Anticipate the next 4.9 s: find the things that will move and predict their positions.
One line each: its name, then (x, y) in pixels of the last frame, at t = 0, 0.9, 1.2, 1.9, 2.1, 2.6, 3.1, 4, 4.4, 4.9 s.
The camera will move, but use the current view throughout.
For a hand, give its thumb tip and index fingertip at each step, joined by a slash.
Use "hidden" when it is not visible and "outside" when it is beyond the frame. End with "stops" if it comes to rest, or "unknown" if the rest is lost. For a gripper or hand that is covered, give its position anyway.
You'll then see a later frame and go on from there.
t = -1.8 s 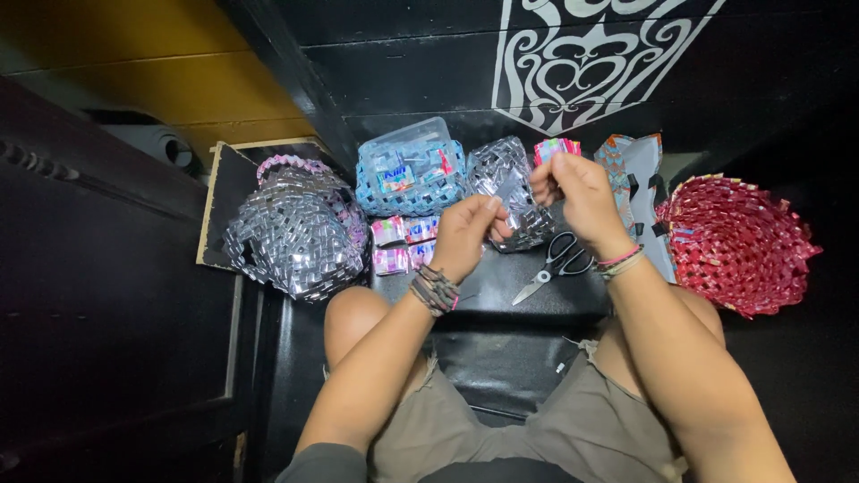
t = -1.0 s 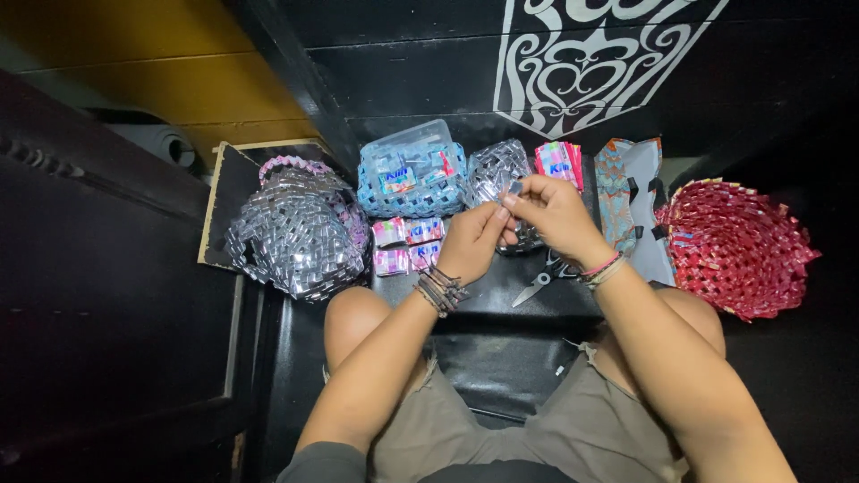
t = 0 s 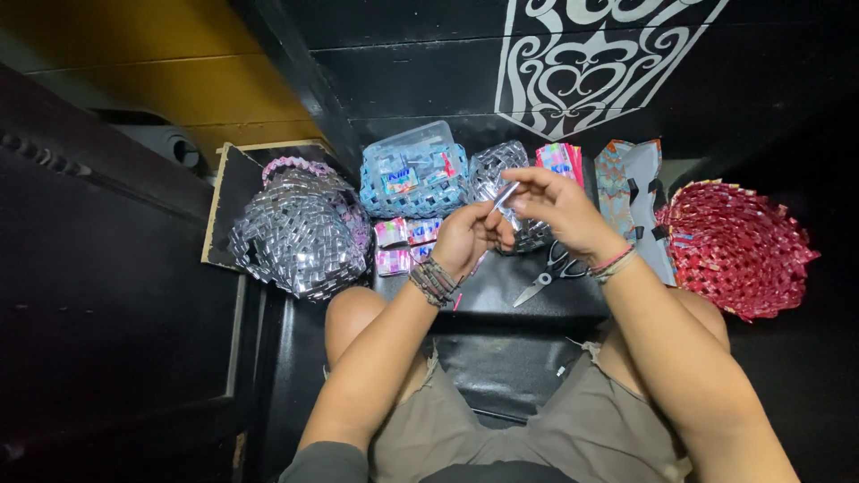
folded silver wrapper strip: (505, 196) (511, 205) (512, 200) (495, 200) (498, 200) (496, 205) (493, 205) (439, 202) hidden hidden
left hand: (484, 200)/(489, 222) (504, 211)/(510, 232) (499, 209)/(506, 230) (490, 208)/(487, 199) (489, 208)/(490, 201) (490, 208)/(493, 203) (495, 210)/(492, 210) (446, 202)/(441, 210) (441, 219)/(439, 205) (473, 274)/(467, 254)
right hand: (514, 207)/(505, 174) (518, 197)/(523, 209) (526, 179)/(527, 207) (507, 207)/(500, 199) (506, 211)/(501, 191) (503, 215)/(505, 206) (511, 213)/(508, 208) (554, 185)/(557, 182) (547, 215)/(564, 167) (526, 239)/(529, 220)

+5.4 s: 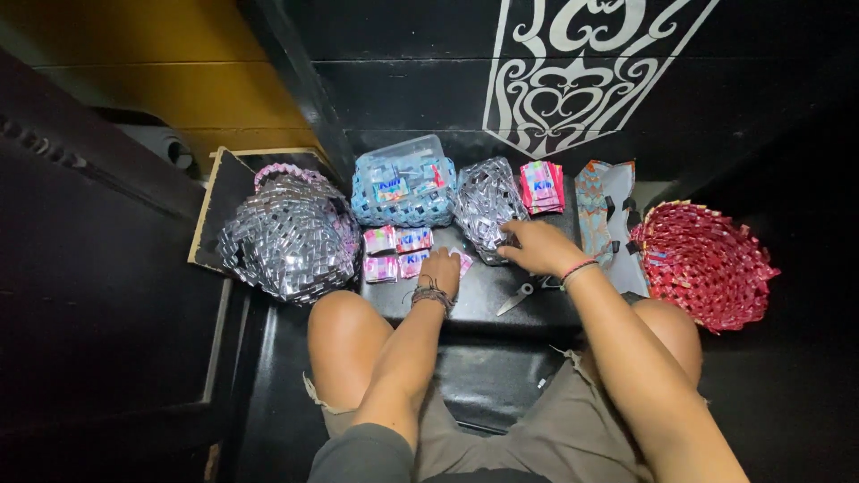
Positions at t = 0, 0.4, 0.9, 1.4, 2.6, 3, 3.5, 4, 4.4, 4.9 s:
pink Klin wrapper piece: (460, 262) (460, 262) (459, 259) (460, 257) (475, 214) (493, 196) (501, 198) (499, 190) (490, 186) (482, 183)
left hand: (453, 268)/(450, 263) (454, 269)/(448, 256) (462, 274)/(448, 256) (452, 259)/(448, 256) (472, 218)/(476, 225) (486, 203)/(486, 211) (495, 202)/(498, 206) (491, 192)/(496, 194) (484, 189)/(491, 184) (461, 189)/(477, 186)
right hand: (504, 250)/(504, 231) (502, 252)/(504, 234) (507, 253)/(509, 235) (513, 251)/(515, 234) (488, 219)/(495, 225) (506, 204)/(506, 185) (515, 204)/(509, 189) (514, 196)/(515, 173) (509, 194)/(510, 168) (495, 196)/(490, 172)

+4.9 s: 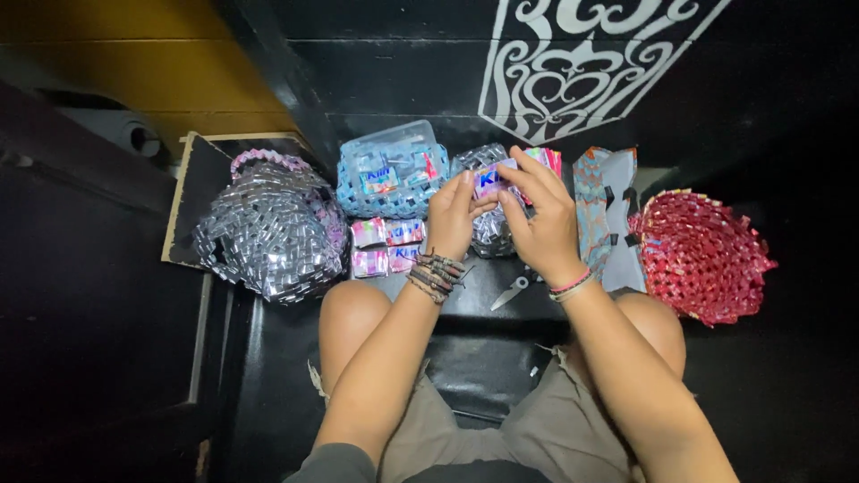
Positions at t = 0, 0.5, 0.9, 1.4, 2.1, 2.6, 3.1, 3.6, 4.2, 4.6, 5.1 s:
pink Klin wrapper piece: (491, 178) (513, 185) (497, 191) (471, 179) (540, 179) (536, 181) (509, 191) (500, 199) (497, 189) (490, 183) (485, 184)
left hand: (463, 177)/(479, 174) (485, 181)/(500, 176) (481, 179)/(499, 179) (465, 171)/(480, 158) (458, 232)/(447, 223) (469, 201)/(449, 192) (494, 192)/(496, 193) (493, 194)/(497, 205) (496, 191)/(492, 204) (491, 188)/(483, 209) (491, 184)/(487, 190)
right hand: (503, 190)/(499, 164) (519, 186)/(522, 172) (502, 201)/(497, 193) (504, 198)/(503, 192) (531, 180)/(533, 170) (526, 185)/(531, 178) (507, 194)/(512, 200) (508, 196)/(516, 228) (509, 189)/(514, 172) (503, 188)/(503, 166) (503, 191)/(503, 172)

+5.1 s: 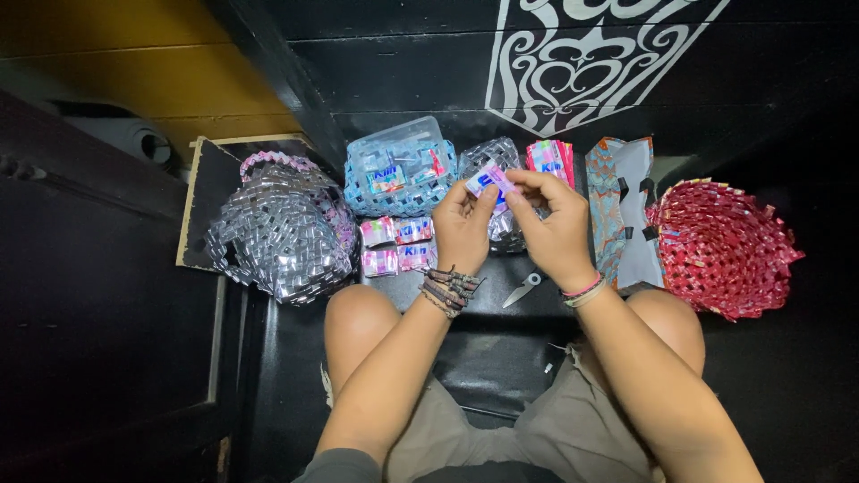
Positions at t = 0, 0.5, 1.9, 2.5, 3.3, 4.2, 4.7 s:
pink Klin wrapper piece: (490, 186) (486, 186) (505, 195) (510, 186) (493, 186) (514, 183) (507, 203)
left hand: (496, 186)/(492, 192) (489, 183)/(489, 188) (496, 186)/(499, 219) (485, 183)/(495, 178) (499, 196)/(508, 191) stops
right hand: (509, 194)/(508, 174) (505, 191)/(499, 170) (518, 194)/(522, 196) (514, 195)/(512, 204) (496, 223)/(493, 206) (526, 212)/(521, 199) (498, 232)/(514, 207)

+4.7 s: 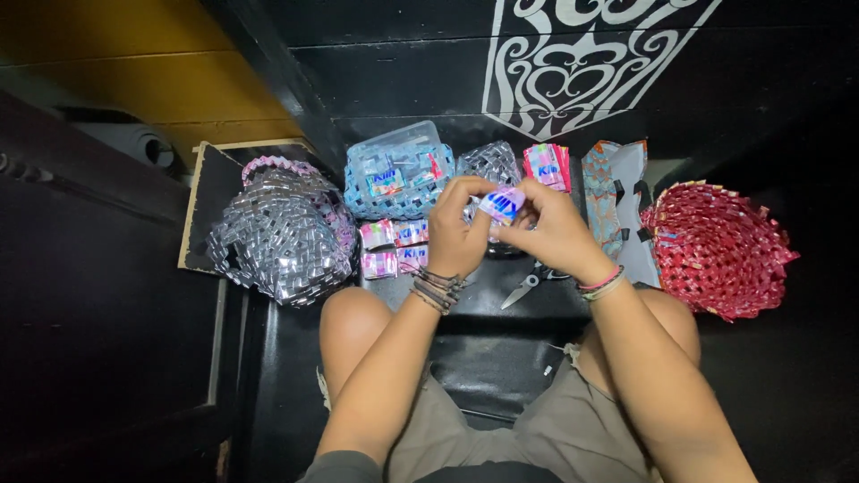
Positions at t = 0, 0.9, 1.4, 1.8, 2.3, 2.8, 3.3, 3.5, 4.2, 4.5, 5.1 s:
pink Klin wrapper piece: (501, 204) (495, 187) (504, 184) (503, 185) (502, 191) (501, 221) (506, 201) (498, 212) (496, 233) (504, 194) (493, 188)
left hand: (488, 201)/(496, 190) (490, 189)/(495, 184) (492, 191)/(503, 188) (487, 188)/(499, 185) (494, 197)/(499, 193) (488, 213)/(495, 223) (496, 209)/(501, 217) (485, 197)/(494, 214) (502, 216)/(498, 236) (479, 184)/(484, 189) (486, 189)/(484, 193)
right hand: (493, 233)/(509, 208) (508, 190)/(500, 181) (524, 190)/(517, 176) (518, 191)/(513, 180) (521, 191)/(519, 174) (520, 212)/(515, 189) (517, 200)/(501, 184) (516, 208)/(512, 179) (514, 235)/(487, 198) (531, 198)/(525, 154) (510, 206)/(500, 165)

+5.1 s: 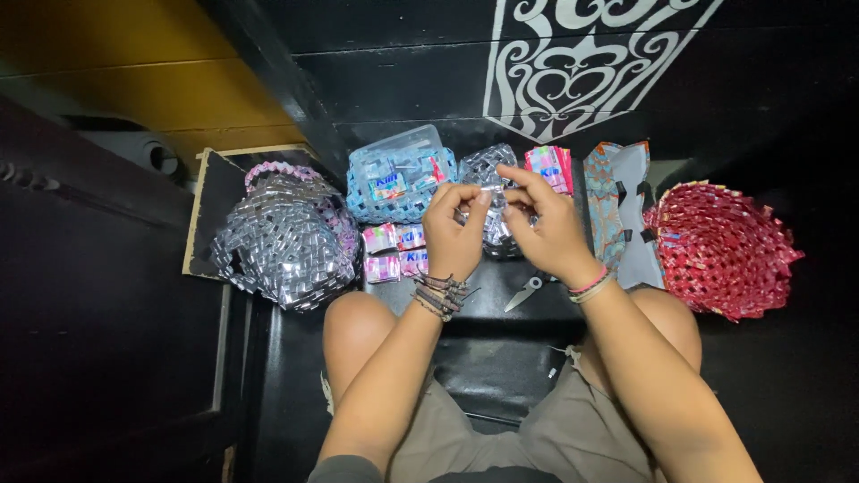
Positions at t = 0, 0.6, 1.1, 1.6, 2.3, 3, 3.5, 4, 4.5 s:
pink Klin wrapper piece: (494, 193) (504, 196) (514, 191) (501, 197) (510, 198) (518, 201) (507, 202) (508, 201) (502, 211)
left hand: (486, 194)/(484, 198) (494, 202)/(494, 209) (514, 210)/(511, 214) (495, 200)/(498, 205) (503, 207)/(501, 215) (521, 218)/(514, 219) (500, 206)/(498, 211) (499, 207)/(501, 211) (491, 208)/(496, 212)
right hand: (510, 211)/(500, 170) (526, 200)/(515, 161) (532, 196)/(522, 157) (522, 210)/(509, 173) (530, 202)/(528, 163) (535, 202)/(529, 168) (520, 208)/(519, 172) (526, 211)/(509, 180) (523, 212)/(505, 180)

